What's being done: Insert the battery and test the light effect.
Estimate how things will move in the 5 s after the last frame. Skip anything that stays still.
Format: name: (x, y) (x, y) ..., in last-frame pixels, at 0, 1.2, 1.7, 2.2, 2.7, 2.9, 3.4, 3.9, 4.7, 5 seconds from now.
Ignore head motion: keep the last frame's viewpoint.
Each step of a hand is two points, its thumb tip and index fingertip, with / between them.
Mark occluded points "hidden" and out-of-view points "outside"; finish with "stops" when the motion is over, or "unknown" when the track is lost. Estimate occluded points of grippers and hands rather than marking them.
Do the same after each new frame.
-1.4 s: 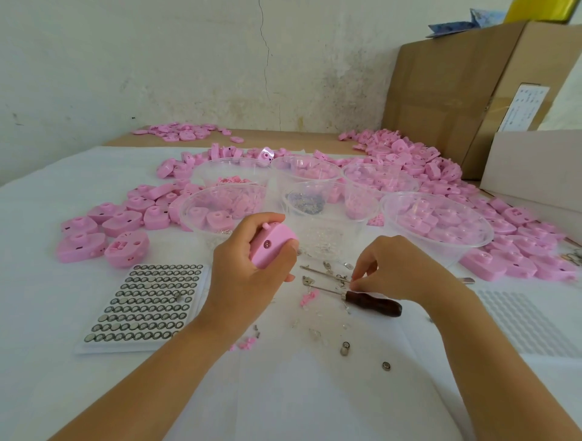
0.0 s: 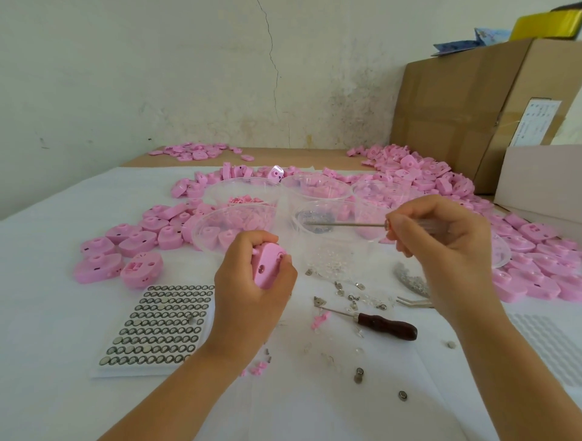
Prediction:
pink toy camera: (266, 265) (269, 264) (260, 259) (255, 258) (255, 256) (254, 254) (238, 245) (237, 242) (252, 252) (253, 255)
screwdriver with clear and orange handle: (387, 225) (354, 247) (347, 249) (341, 263) (343, 260) (343, 254) (313, 269) (317, 273) (308, 288) (313, 282)
left hand: (292, 255)/(281, 242) (285, 259)/(277, 239) (271, 256)/(264, 232) (265, 251)/(256, 233) (267, 252)/(255, 224) (267, 248)/(257, 224) (258, 237)/(246, 225) (255, 231)/(242, 217) (265, 238)/(253, 223) (270, 241)/(257, 226)
right hand: (385, 216)/(388, 223) (349, 248)/(350, 244) (349, 240)/(354, 251) (343, 234)/(340, 268) (341, 235)/(353, 277) (335, 247)/(342, 264) (313, 269)/(303, 289) (308, 266)/(314, 288) (298, 274)/(324, 306) (303, 271)/(325, 301)

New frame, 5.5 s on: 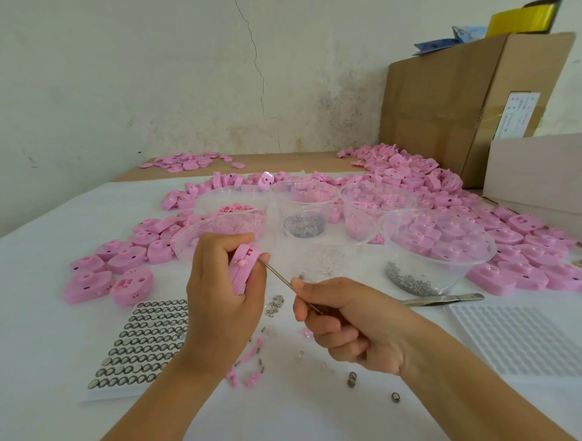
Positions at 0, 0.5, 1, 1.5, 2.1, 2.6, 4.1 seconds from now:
pink toy camera: (243, 267) (252, 268) (255, 270) (257, 267) (259, 268) (254, 266) (272, 290)
screwdriver with clear and orange handle: (300, 295) (298, 295) (284, 283) (286, 275) (284, 275) hidden hidden
left hand: (261, 253)/(246, 240) (262, 259)/(254, 245) (261, 260)/(254, 247) (261, 261)/(251, 245) (266, 265)/(257, 249) (268, 263)/(256, 250) (257, 242)/(292, 274)
right hand: (288, 279)/(301, 315) (286, 282)/(310, 316) (285, 280)/(317, 320) (287, 284)/(313, 307) (290, 281)/(322, 307) (287, 292)/(305, 321) (269, 309)/(310, 320)

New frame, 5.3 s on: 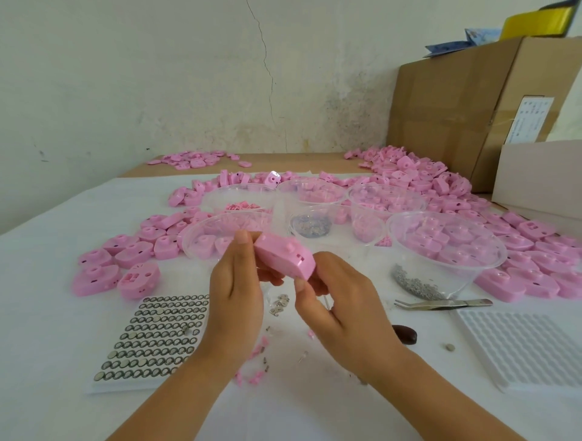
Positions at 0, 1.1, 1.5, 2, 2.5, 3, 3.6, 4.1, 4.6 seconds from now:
pink toy camera: (285, 256) (300, 276) (307, 180) (330, 140) (340, 165) (328, 197) (277, 226) (155, 308) (11, 386)
left hand: (239, 228)/(279, 239) (299, 256)/(291, 267) (289, 160)/(285, 186) (297, 118)/(291, 152) (300, 138)/(293, 179) (292, 162)/(285, 202) (248, 190)/(243, 220) (140, 272)/(150, 296) (11, 398)/(13, 365)
right hand: (295, 280)/(297, 286) (308, 291)/(309, 284) (295, 207)/(301, 169) (311, 164)/(313, 144) (317, 181)/(311, 165) (310, 206)/(313, 162) (268, 233)/(291, 218) (156, 317)/(173, 302) (179, 338)/(170, 325)

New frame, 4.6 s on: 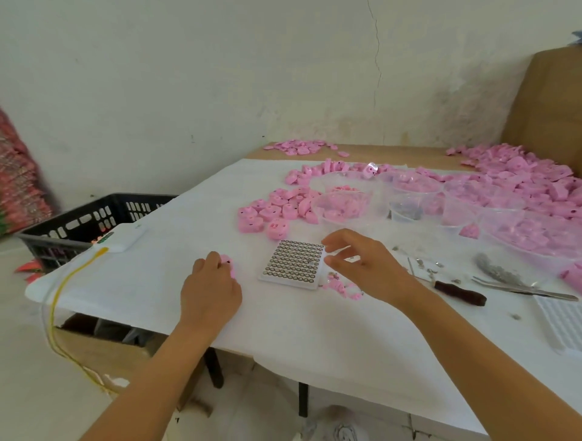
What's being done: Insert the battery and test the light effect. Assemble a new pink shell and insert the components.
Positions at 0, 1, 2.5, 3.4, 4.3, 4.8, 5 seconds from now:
pink toy camera: (226, 266) (154, 215) hidden hidden hidden hidden hidden
pink toy camera shell: (251, 224) (251, 224) (256, 222) (405, 227) (394, 234) (404, 246) (405, 241)
left hand: (230, 271)/(226, 257) (211, 241)/(202, 239) (262, 226)/(267, 210) (411, 212)/(415, 220) (390, 215)/(415, 228) (398, 216)/(397, 235) (398, 211)/(403, 230)
right hand: (322, 254)/(320, 245) (319, 277)/(316, 282) (271, 245)/(267, 251) (435, 257)/(432, 257) (421, 298)/(417, 289) (397, 290)/(396, 293) (394, 299)/(390, 291)

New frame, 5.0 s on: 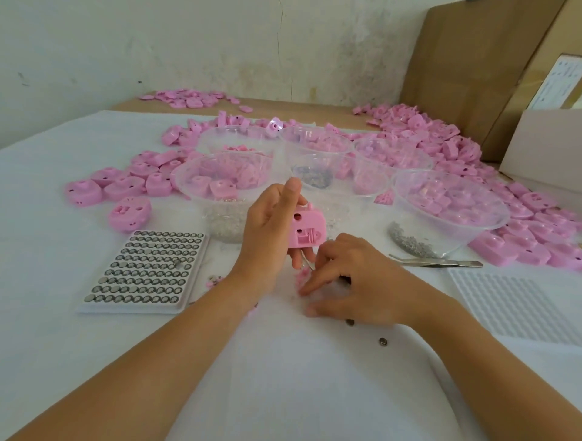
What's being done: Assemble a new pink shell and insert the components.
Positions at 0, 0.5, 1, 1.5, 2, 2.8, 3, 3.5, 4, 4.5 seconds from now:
pink toy camera shell: (306, 227) (315, 226) (323, 212) (342, 225) (345, 229) (341, 233) (340, 234) (330, 215) (336, 224) (338, 224)
left hand: (298, 178)/(307, 205) (311, 188)/(321, 205) (323, 201)/(320, 207) (343, 227)/(349, 219) (344, 235)/(351, 222) (341, 239)/(349, 224) (342, 240)/(346, 211) (338, 229)/(332, 188) (329, 228)/(358, 233) (330, 215)/(354, 231)
right hand: (300, 304)/(295, 293) (315, 297)/(316, 295) (351, 216)/(357, 210) (346, 217)/(350, 215) (343, 222)/(356, 216) (341, 226)/(350, 208) (344, 228)/(349, 207) (341, 231)/(330, 208) (320, 246)/(346, 221) (321, 240)/(341, 226)

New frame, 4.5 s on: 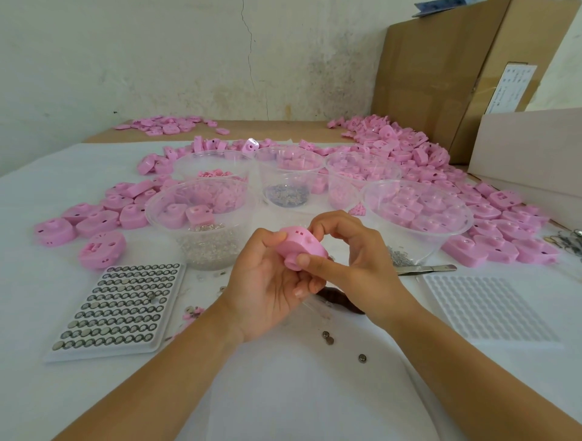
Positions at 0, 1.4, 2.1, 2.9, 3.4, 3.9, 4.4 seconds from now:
pink toy camera shell: (300, 248) (272, 229) (272, 231) (275, 242) (275, 234) (275, 231) (300, 228)
left hand: (295, 238)/(323, 249) (253, 202)/(280, 210) (256, 203)/(276, 226) (261, 210)/(276, 222) (263, 204)/(275, 211) (267, 206)/(276, 210) (303, 230)/(296, 208)
right hand: (290, 263)/(309, 247) (275, 326)/(273, 319) (306, 273)/(285, 265) (282, 301)/(280, 301) (287, 296)/(279, 297) (308, 259)/(303, 266) (324, 224)/(326, 222)

